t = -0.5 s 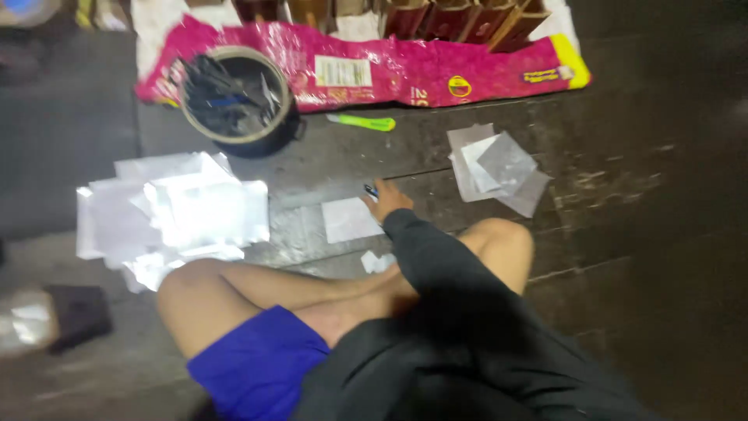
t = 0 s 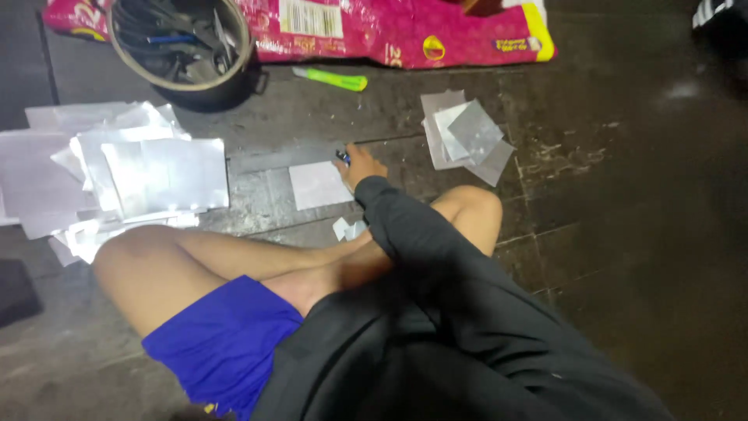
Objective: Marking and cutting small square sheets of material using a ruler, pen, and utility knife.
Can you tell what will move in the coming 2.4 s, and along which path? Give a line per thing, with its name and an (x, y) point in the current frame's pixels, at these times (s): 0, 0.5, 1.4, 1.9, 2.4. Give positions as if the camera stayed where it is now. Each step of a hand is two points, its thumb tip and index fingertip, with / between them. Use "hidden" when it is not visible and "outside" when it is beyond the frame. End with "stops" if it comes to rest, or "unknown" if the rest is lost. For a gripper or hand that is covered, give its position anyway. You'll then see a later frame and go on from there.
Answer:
blue pen: (342, 157) (420, 128) (404, 130) (383, 133) (434, 114)
right hand: (345, 162)/(353, 150) (403, 135)/(418, 120) (403, 124)/(397, 133) (370, 137)/(375, 132) (425, 114)/(430, 112)

